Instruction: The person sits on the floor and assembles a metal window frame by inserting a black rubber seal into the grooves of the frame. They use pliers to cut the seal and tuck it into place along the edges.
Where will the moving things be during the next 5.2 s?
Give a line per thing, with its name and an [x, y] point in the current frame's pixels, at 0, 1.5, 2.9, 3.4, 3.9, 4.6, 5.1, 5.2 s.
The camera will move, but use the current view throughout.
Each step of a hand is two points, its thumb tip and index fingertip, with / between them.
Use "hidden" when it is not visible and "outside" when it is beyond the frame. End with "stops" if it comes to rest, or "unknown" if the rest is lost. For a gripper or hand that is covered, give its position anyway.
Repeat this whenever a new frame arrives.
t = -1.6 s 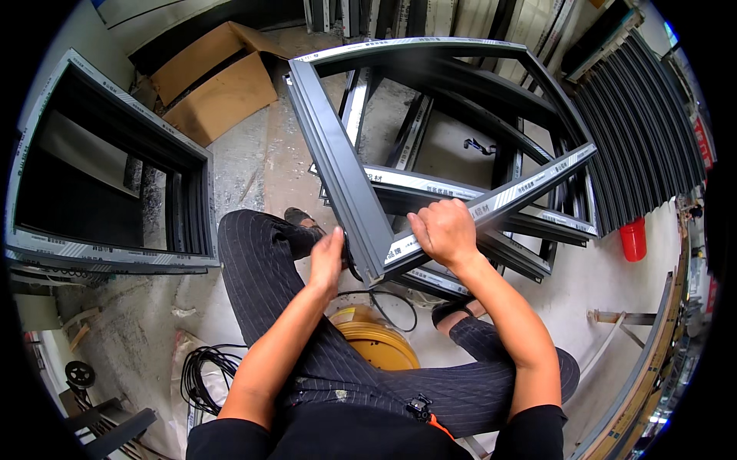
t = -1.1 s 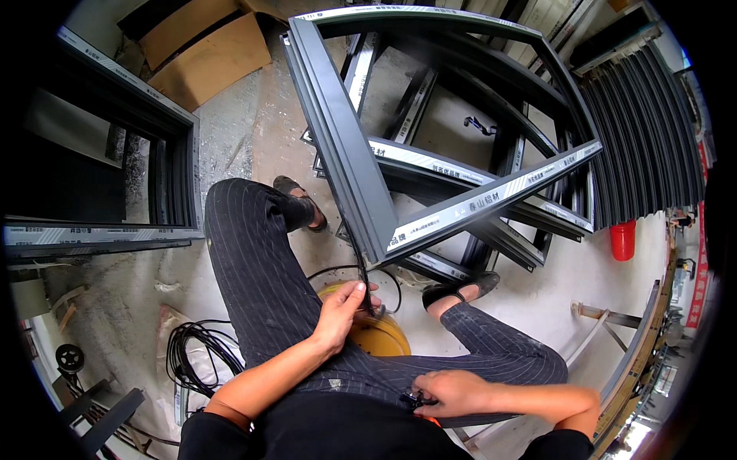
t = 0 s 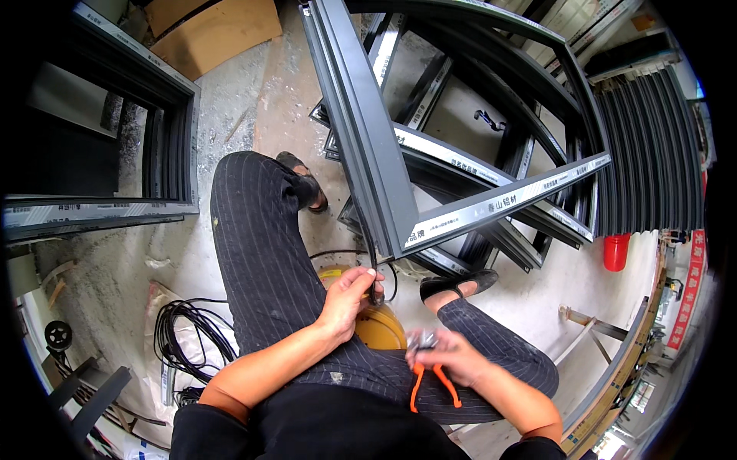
orange and black cutting pliers: [428, 362] [362, 339] [413, 286] [410, 286] [438, 360] [412, 397] stops
black rubber seal strip: [374, 276] [378, 276] [373, 275] [371, 275] [374, 279] [387, 285] [380, 276] [376, 276]
left hand: [373, 271]/[380, 279] [377, 272]/[386, 279] [369, 282]/[367, 279] [367, 281]/[365, 278] [374, 278]/[377, 281] [382, 271]/[383, 276] [349, 204]/[353, 205] [351, 196]/[356, 203]
right hand: [420, 356]/[408, 334] [399, 359]/[375, 353] [430, 305]/[426, 288] [421, 306]/[429, 291] [448, 389]/[449, 370] [443, 366]/[455, 337] [397, 299]/[386, 299] [389, 305]/[374, 313]

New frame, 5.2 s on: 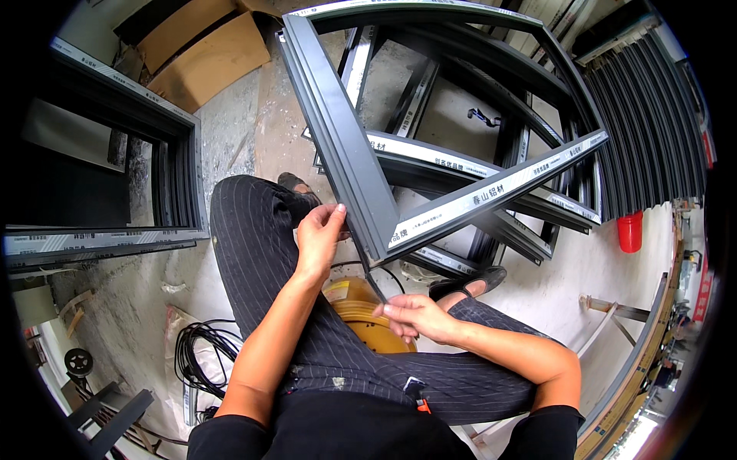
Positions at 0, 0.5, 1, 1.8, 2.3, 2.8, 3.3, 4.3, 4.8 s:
dark grey metal window frame: [438, 117] [438, 117] [438, 117] [438, 117] [438, 117] [438, 117] [441, 117] [409, 81] [408, 87]
black rubber seal strip: [372, 279] [370, 282] [372, 279] [381, 269] [389, 264] [395, 262] [500, 236] [394, 147] [474, 179]
left hand: [340, 205]/[347, 211] [348, 212]/[350, 223] [362, 242]/[360, 248] [360, 256]/[367, 264] [378, 265]/[377, 267] [386, 259]/[387, 260] [385, 262]/[387, 265] [206, 119]/[213, 128] [223, 112]/[223, 123]
right hand: [387, 307]/[375, 316] [382, 305]/[368, 317] [388, 301]/[376, 310] [401, 278]/[402, 266] [408, 265]/[405, 257] [416, 265]/[412, 260] [606, 197]/[612, 191] [421, 157]/[427, 158] [584, 222]/[583, 209]

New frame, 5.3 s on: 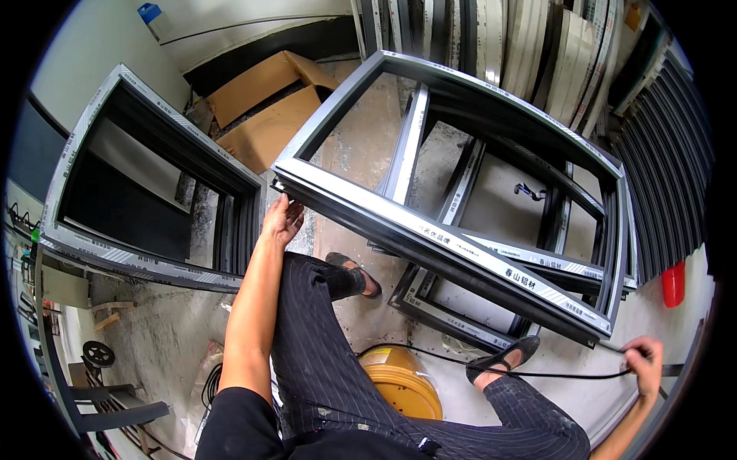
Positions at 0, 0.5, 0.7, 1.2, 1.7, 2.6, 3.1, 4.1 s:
dark grey metal window frame: [458, 178] [455, 181] [461, 182] [461, 184] [471, 178] [497, 186] [493, 182] [515, 194]
black rubber seal strip: [564, 375] [556, 366] [554, 351] [555, 348] [554, 350] [562, 361] stops
left hand: [282, 192]/[290, 196] [284, 188]/[288, 195] [288, 188]/[292, 197] [304, 198]/[308, 206] [339, 218]/[343, 228] [407, 252]/[409, 263] [394, 247]/[398, 257] [446, 273]/[448, 285]
right hand: [631, 353]/[631, 353] [624, 366]/[618, 373] [609, 337]/[603, 344] [603, 330]/[599, 342] [600, 330]/[595, 339] [587, 344]/[591, 342] stops

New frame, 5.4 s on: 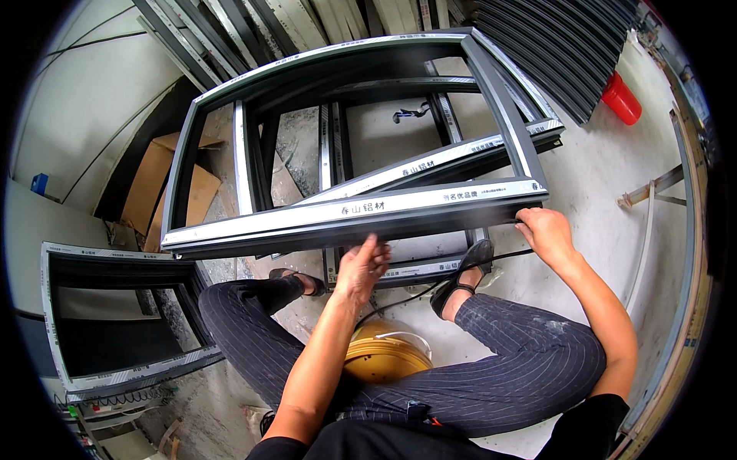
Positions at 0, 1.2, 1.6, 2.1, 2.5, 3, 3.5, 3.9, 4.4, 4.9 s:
dark grey metal window frame: [351, 132] [342, 130] [344, 145] [355, 152] [355, 158] stops
black rubber seal strip: [495, 259] [494, 244] [373, 294] [401, 338] [447, 337] [449, 336] [449, 335] [443, 334] [442, 335] [395, 324]
left hand: [371, 235]/[379, 244] [271, 198]/[261, 186] [217, 165]/[215, 164] [292, 257]/[303, 255] [301, 247]/[313, 252] [323, 262]/[333, 268] [353, 282]/[358, 289] [381, 301]/[387, 304] [359, 287]/[359, 293] [323, 271]/[351, 263]
right hand: [521, 225]/[525, 221] [508, 184]/[504, 175] [430, 266]/[426, 254] [440, 386]/[446, 368] [492, 369]/[495, 370] [485, 353]/[486, 353] [482, 354]/[484, 343] [478, 355]/[482, 346] [479, 354]/[481, 344] [451, 238]/[458, 225]

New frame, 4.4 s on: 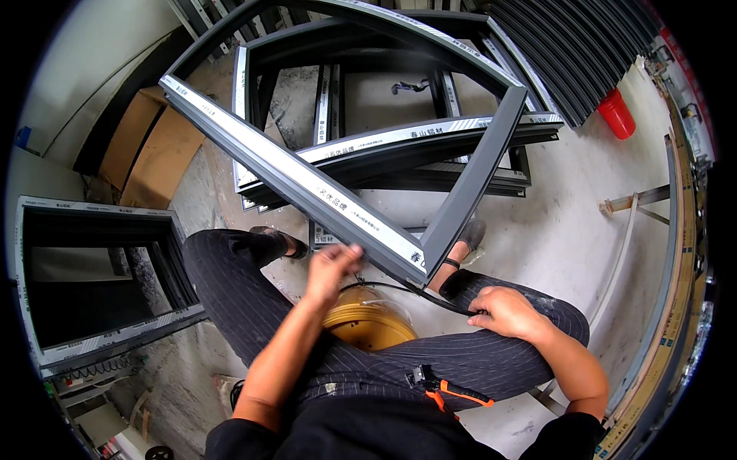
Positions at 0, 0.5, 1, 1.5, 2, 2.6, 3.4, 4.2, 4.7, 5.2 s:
dark grey metal window frame: [357, 121] [354, 121] [361, 131] [384, 102] [380, 109] stops
orange and black cutting pliers: [443, 389] [443, 389] [443, 389] [443, 389] [430, 379] [404, 343] [350, 293] [351, 295] [352, 345] [328, 364]
black rubber seal strip: [438, 301] [397, 285] [397, 285] [397, 285] [310, 292] [306, 283] [315, 281] [314, 283] [325, 282] [322, 280]
left hand: [354, 246]/[354, 253] [318, 228]/[345, 223] [301, 254]/[330, 249] [275, 180]/[303, 188] [295, 278]/[298, 276] [307, 288]/[307, 287] [307, 286]/[314, 287] [304, 287]/[307, 288] [310, 285]/[316, 288] [309, 284]/[316, 287]
right hand: [473, 323]/[474, 314] [460, 202]/[467, 190] [418, 236]/[438, 242] [378, 216]/[395, 215] [423, 394]/[425, 366] [411, 315]/[385, 315] [343, 308]/[347, 284] [346, 313]/[350, 302] [348, 367]/[349, 355] [338, 395]/[336, 354]

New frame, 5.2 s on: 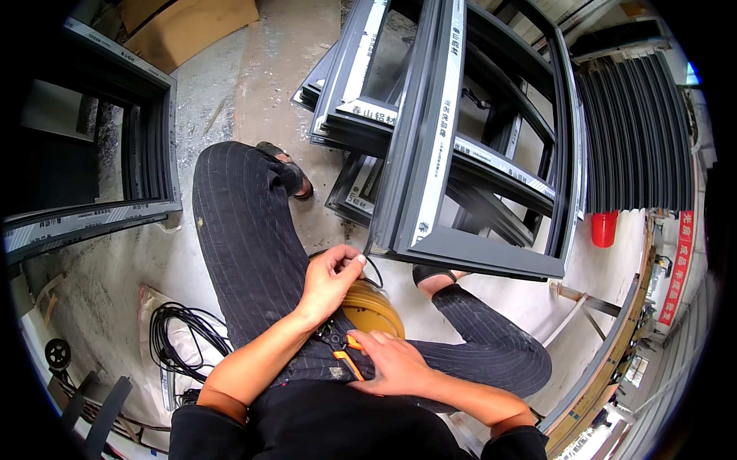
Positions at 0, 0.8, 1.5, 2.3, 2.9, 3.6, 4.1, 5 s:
orange and black cutting pliers: [348, 348] [400, 282] [397, 278] [423, 407] [425, 396] [432, 398] stops
black rubber seal strip: [367, 255] [369, 260] [365, 263] [378, 262] [359, 270] [377, 275] [394, 261] [397, 262]
left hand: [363, 259]/[363, 262] [365, 262]/[364, 263] [361, 260]/[357, 262] [369, 238]/[367, 238] [370, 221]/[365, 234] [357, 235]/[362, 239] [364, 250]/[364, 249] [365, 253]/[368, 251]
right hand: [352, 384]/[355, 338] [404, 298]/[400, 277] [399, 290]/[398, 273] [421, 417]/[425, 407] [438, 400]/[443, 392] [385, 302]/[380, 306] [417, 272]/[422, 269] [421, 275]/[417, 256]

